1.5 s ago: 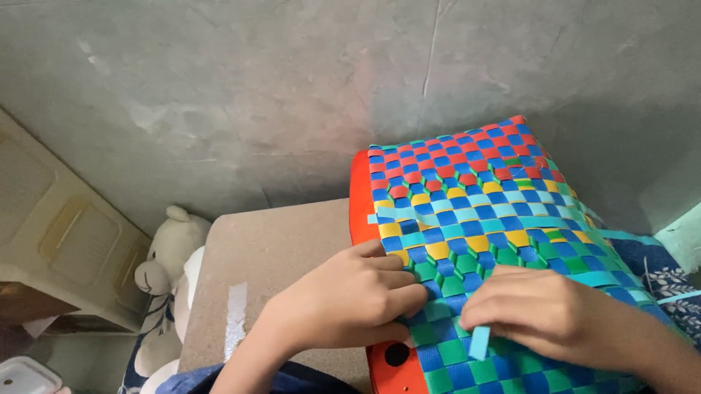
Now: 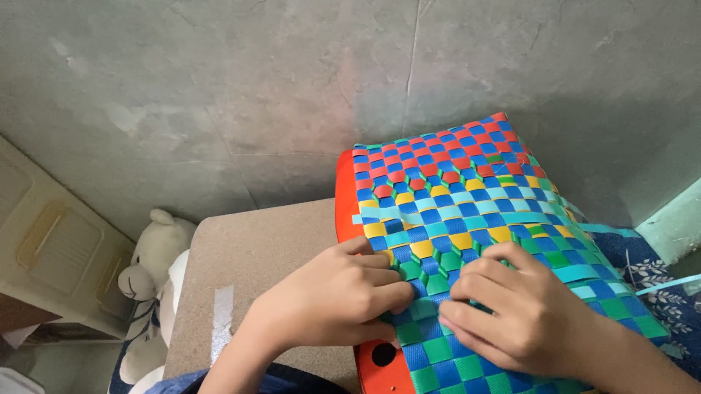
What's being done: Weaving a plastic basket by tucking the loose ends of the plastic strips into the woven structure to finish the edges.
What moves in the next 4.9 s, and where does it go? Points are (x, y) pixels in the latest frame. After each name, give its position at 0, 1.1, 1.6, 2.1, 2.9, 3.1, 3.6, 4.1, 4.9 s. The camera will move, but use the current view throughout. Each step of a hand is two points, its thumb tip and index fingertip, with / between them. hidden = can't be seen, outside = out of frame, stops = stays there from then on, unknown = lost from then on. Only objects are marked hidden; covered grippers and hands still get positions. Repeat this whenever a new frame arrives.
light blue weaving strip: (447, 326) (437, 309) (442, 306) (445, 305) (441, 289) (437, 293) (441, 303) (442, 320) (446, 323)
left hand: (385, 337)/(392, 302) (383, 334)/(392, 302) (386, 334)/(397, 300) (387, 332)/(393, 303) (386, 333)/(394, 299) (387, 332)/(397, 297) (382, 331)/(390, 297) (385, 327)/(391, 301) (392, 316)/(396, 305)
right hand: (451, 322)/(447, 315) (441, 314)/(441, 314) (447, 316)/(444, 313) (455, 317)/(448, 310) (454, 302)/(444, 288) (453, 308)/(445, 300) (459, 317)/(450, 309) (456, 329)/(452, 326) (462, 323)/(450, 319)

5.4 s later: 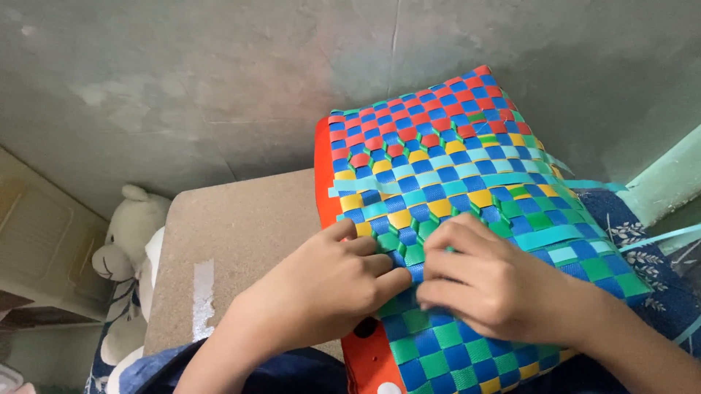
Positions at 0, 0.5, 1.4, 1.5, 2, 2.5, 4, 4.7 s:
multicolored woven plastic basket: (460, 221) (457, 229) (461, 227) (457, 222) (453, 229) (457, 238) (448, 236) (446, 234)
light blue weaving strip: (418, 298) (403, 304) (420, 298) (416, 299) (407, 303) (406, 305) (408, 295) (407, 295)
left hand: (378, 292)/(386, 282) (431, 323)/(390, 304) (398, 307)/(383, 326) (394, 310)/(383, 331) (348, 328)/(334, 357) (331, 342)/(326, 370) (372, 329)/(351, 337) (344, 317)/(325, 306)
right hand: (429, 298)/(428, 302) (419, 309)/(415, 297) (435, 248)/(440, 213) (434, 247)/(438, 211) stops

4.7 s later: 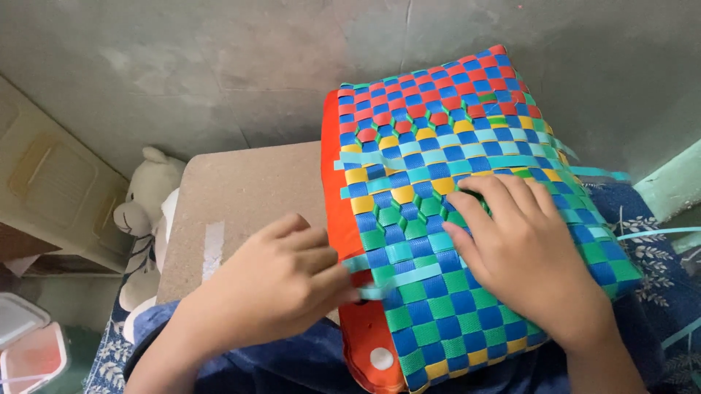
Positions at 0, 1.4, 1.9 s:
light blue weaving strip: (416, 275) (463, 263) (455, 267)
left hand: (351, 291)/(333, 279) (351, 312)/(348, 289) (349, 308)/(342, 292)
right hand: (450, 230)/(452, 197) (665, 271)/(632, 249) (620, 298)/(594, 264)

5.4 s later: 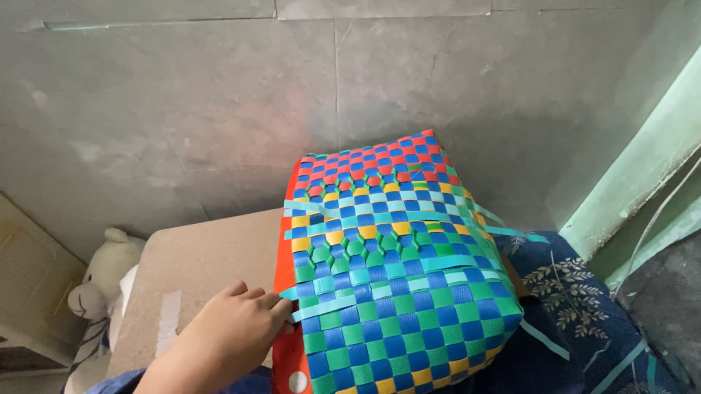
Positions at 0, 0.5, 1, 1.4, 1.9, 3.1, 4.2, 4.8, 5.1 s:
multicolored woven plastic basket: (392, 263) (396, 276) stops
light blue weaving strip: (381, 291) (383, 307) (383, 307) (383, 307) (383, 307) (383, 307) (383, 307) (386, 309) (465, 287)
left hand: (283, 325)/(277, 317) (260, 325)/(251, 292) outside outside outside unknown

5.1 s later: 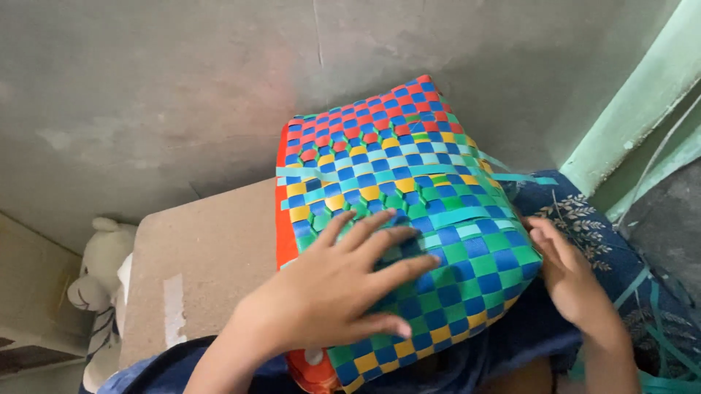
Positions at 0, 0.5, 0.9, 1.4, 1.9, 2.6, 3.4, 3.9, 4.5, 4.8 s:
multicolored woven plastic basket: (400, 230) (393, 215) (390, 185) (374, 198) (370, 204) (383, 225) (390, 220) (373, 212) (373, 201) (366, 187)
light blue weaving strip: (468, 231) (430, 234) (320, 255) (384, 315) (445, 373) (400, 278) (447, 258) (438, 259) (421, 262) (472, 242)
left hand: (412, 330)/(433, 255) (338, 320)/(405, 194) (459, 334)/(522, 325) (425, 342)/(456, 228) (450, 323)/(449, 251) (275, 209)/(247, 242) (301, 242)/(268, 249) (464, 315)/(475, 308) (380, 300)/(405, 267) (407, 259)/(432, 235)
right hand: (535, 230)/(518, 224) (517, 298)/(505, 304) (451, 353)/(442, 342) unknown

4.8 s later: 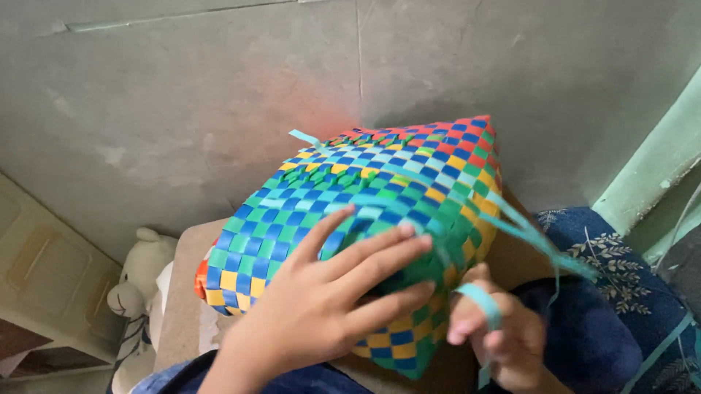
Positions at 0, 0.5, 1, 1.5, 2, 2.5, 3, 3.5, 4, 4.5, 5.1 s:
multicolored woven plastic basket: (356, 230) (324, 214) (309, 211) (304, 217) (298, 222) (292, 223) (297, 225) (301, 226) (308, 226) (323, 220) (323, 221)
light blue weaving strip: (471, 293) (408, 234) (377, 262) (360, 285) (359, 290) (364, 284) (374, 285) (380, 304) (380, 304) (378, 314) (375, 320)
left hand: (393, 306)/(421, 284) (376, 258)/(344, 189) (292, 265)/(303, 197) (291, 277)/(308, 219) (274, 266)/(292, 220) (294, 285)/(310, 235) (314, 292)/(329, 245) (327, 292)/(337, 251) (338, 291)/(341, 249) (344, 290)/(346, 247) (336, 284)/(340, 243)
right hand: (496, 338)/(462, 337) (424, 287)/(401, 292) (410, 244)/(422, 237) (366, 295)/(384, 278) (370, 298)/(364, 286) (347, 279)/(351, 272) (372, 285)/(369, 280) (377, 286)/(378, 280) (383, 305)/(382, 292) (397, 292)/(383, 285) (393, 306)/(380, 305)

